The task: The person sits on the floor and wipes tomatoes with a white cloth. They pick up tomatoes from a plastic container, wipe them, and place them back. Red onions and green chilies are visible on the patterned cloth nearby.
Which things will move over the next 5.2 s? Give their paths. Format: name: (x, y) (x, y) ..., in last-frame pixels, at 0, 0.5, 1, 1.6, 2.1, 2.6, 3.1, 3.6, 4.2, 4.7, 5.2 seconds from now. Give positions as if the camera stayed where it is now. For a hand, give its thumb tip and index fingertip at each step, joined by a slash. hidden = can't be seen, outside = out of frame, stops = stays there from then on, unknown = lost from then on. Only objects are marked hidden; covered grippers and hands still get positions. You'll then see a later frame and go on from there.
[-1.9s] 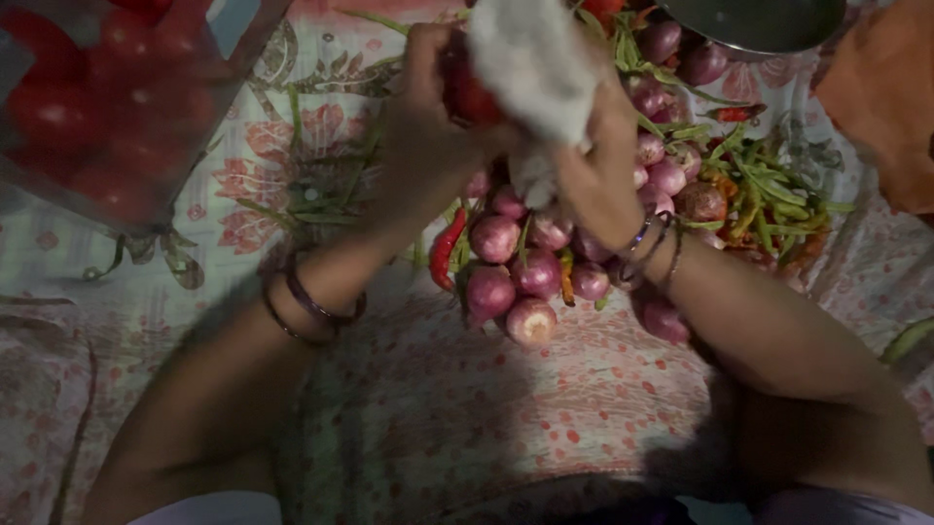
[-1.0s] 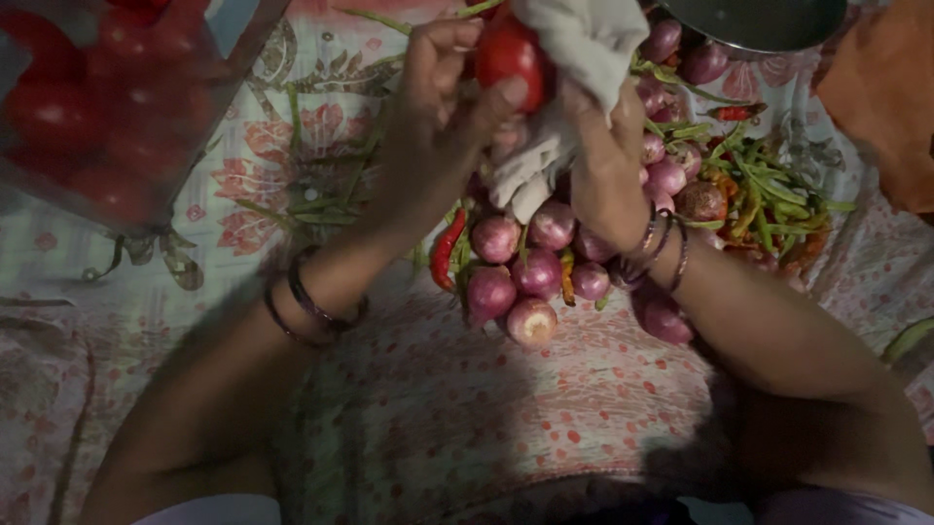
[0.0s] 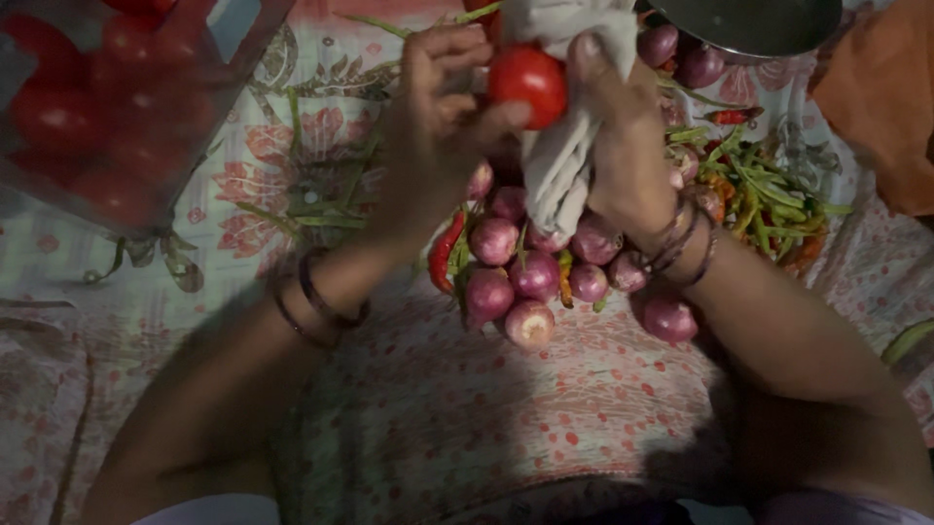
left hand: (517, 110)/(480, 44) (551, 150)/(512, 50) (552, 150)/(487, 31) (478, 65)/(502, 71) (502, 102)/(495, 77) (541, 168)/(534, 116) (453, 91)/(517, 135) (462, 130)/(505, 160) (453, 121)/(495, 163) (449, 101)/(509, 151) (414, 70)/(489, 134)
right hand: (584, 61)/(545, 46) (592, 63)/(568, 39) (580, 76)/(545, 57) (569, 86)/(544, 59) (577, 105)/(572, 49) (547, 119)/(538, 60) (583, 74)/(546, 75) (496, 199)/(457, 136) (521, 133)/(509, 88) (551, 85)/(563, 32) (510, 121)/(536, 17)

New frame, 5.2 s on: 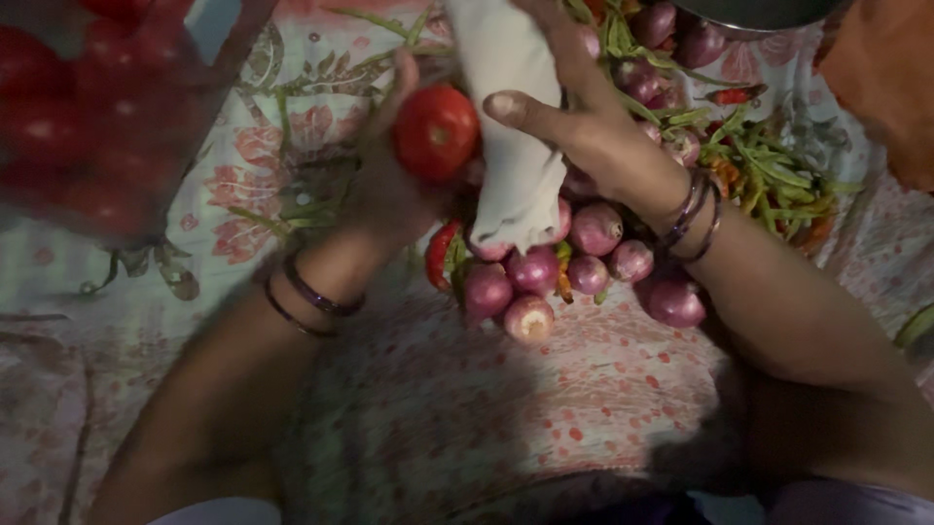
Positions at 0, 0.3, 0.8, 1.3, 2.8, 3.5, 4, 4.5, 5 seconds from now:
left hand: (392, 63)/(474, 125) (383, 58)/(467, 108) (466, 179)/(466, 148) (459, 146)/(472, 146) (461, 136)/(479, 156) (426, 100)/(491, 133) (432, 111)/(489, 124) (443, 113)/(492, 134) (428, 113)/(475, 135)
right hand: (495, 111)/(518, 1) (531, 75)/outside (480, 193)/(438, 148) (477, 195)/(437, 140) (474, 185)/(456, 109) (500, 126)/(495, 50) (496, 153)/(482, 75) (491, 154)/(478, 81) (480, 166)/(451, 102)

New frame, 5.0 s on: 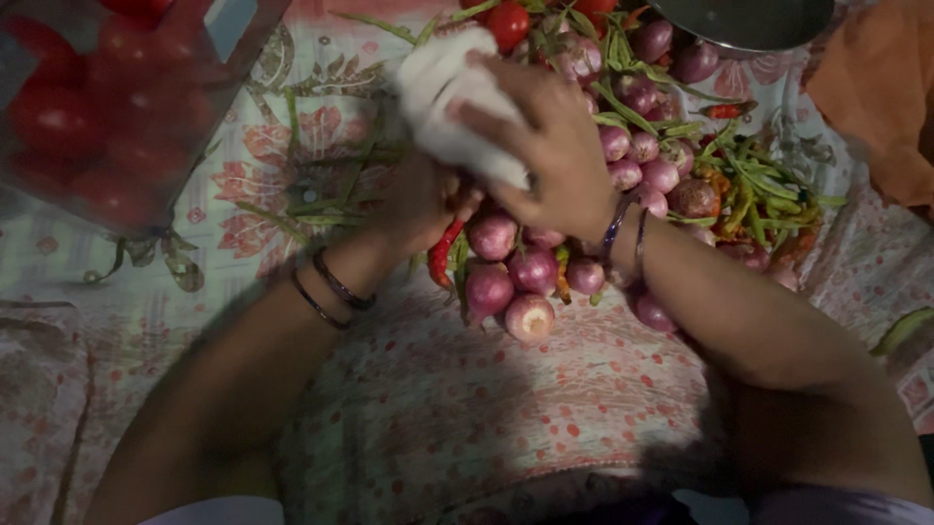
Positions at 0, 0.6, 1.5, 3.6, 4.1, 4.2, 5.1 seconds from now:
orange-red tomato: (479, 3) (479, 3) (479, 3) (479, 3) (479, 3) outside (480, 120)
left hand: (435, 118)/(480, 141) (444, 115)/(487, 126) (500, 127)/(462, 23) unknown
right hand: (486, 169)/(462, 108) (500, 135)/(503, 55) (511, 124)/(523, 54) (568, 88)/(590, 25) (594, 64)/(617, 4) (590, 66)/(612, 4) (511, 132)/(524, 53)

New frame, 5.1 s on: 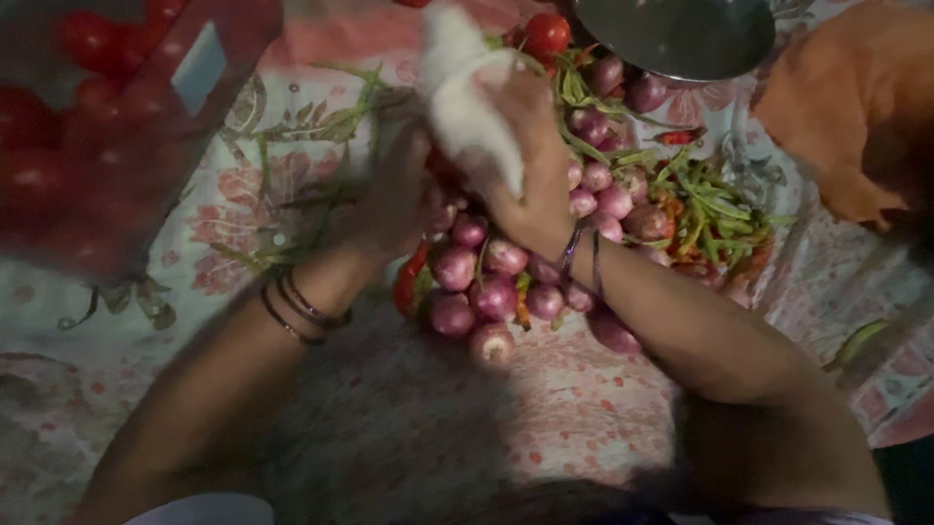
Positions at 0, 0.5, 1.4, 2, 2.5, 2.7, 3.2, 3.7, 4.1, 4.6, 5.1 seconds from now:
orange-red tomato: (447, 150) (440, 149) (427, 141) (434, 146) (441, 150) (444, 152) (443, 140) (439, 154) (436, 162) hidden hidden
left hand: (446, 136)/(463, 117) (440, 161)/(458, 137) (399, 97)/(448, 117) (431, 133)/(467, 129) (403, 119)/(452, 135) (410, 123)/(462, 151) (432, 123)/(459, 144) (424, 172)/(457, 186) (416, 150)/(459, 179) (424, 163)/(456, 184) (422, 160)/(456, 183)
right hand: (470, 163)/(477, 92) (458, 159)/(458, 97) (464, 164)/(455, 105) (454, 185)/(435, 135) (439, 222)/(418, 171) (456, 187)/(457, 98) (446, 177)/(480, 72) (435, 192)/(417, 108) (426, 187)/(424, 102) (419, 206)/(403, 130) (430, 197)/(418, 122)

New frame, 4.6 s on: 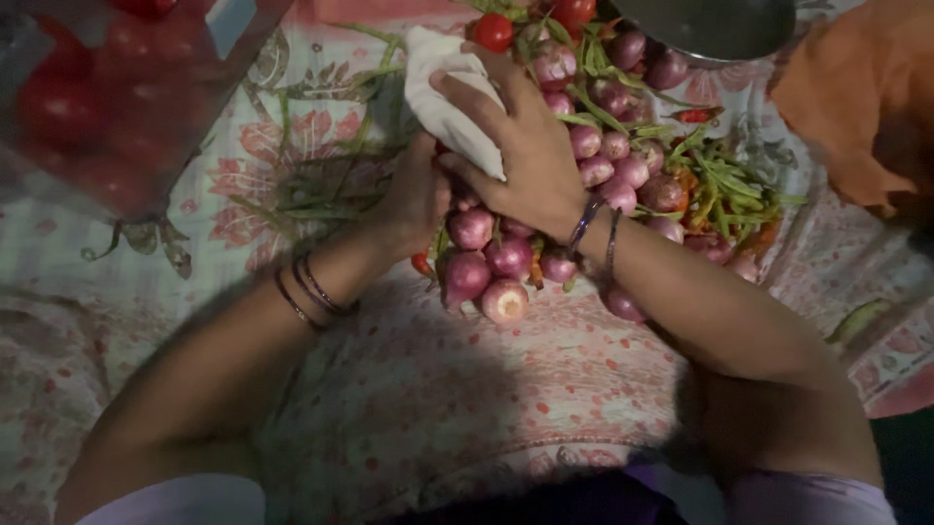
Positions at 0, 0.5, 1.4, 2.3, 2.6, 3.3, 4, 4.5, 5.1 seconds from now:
orange-red tomato: hidden hidden hidden (453, 140) (464, 149) (443, 62) (476, 129) (458, 102) (508, 42)
left hand: (448, 122)/(480, 145) (447, 118)/(480, 144) (438, 125)/(475, 148) (429, 121)/(474, 141) (433, 120)/(471, 143) (404, 51)/(475, 96) (467, 119)/(477, 86) (422, 68)/(467, 87) outside
right hand: (446, 163)/(441, 79) (458, 154)/(455, 72) (458, 162)/(445, 81) (457, 158)/(451, 77) (463, 151)/(455, 82) (461, 176)/(452, 134) (485, 159)/(495, 74) (486, 128)/(473, 68) (519, 73)/outside

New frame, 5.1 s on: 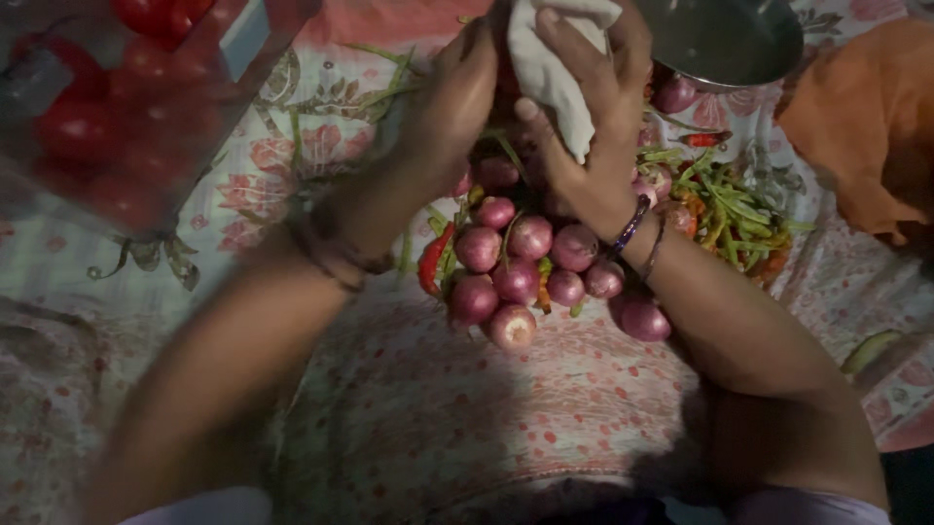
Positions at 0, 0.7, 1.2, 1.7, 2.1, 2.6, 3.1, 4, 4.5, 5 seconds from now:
orange-red tomato: (514, 76) (500, 98) (492, 112) (470, 96) (452, 83) hidden hidden hidden (483, 79) (460, 56)
left hand: (494, 14)/(531, 18) (473, 72)/(516, 83) (472, 54)/(523, 49) (451, 61)/(502, 66) (419, 39)/(480, 65) (478, 124)/(500, 83) (471, 83)/(506, 68) (446, 48)/(498, 54) (464, 29)/(493, 26) outside/(467, 22)
right hand: (524, 106)/(557, 38) (499, 141)/(489, 90) (511, 126)/(525, 69) (502, 140)/(488, 96) (502, 145)/(490, 94) (497, 157)/(479, 117) (502, 137)/(495, 92) (495, 144)/(493, 92) (509, 120)/(508, 49) outside

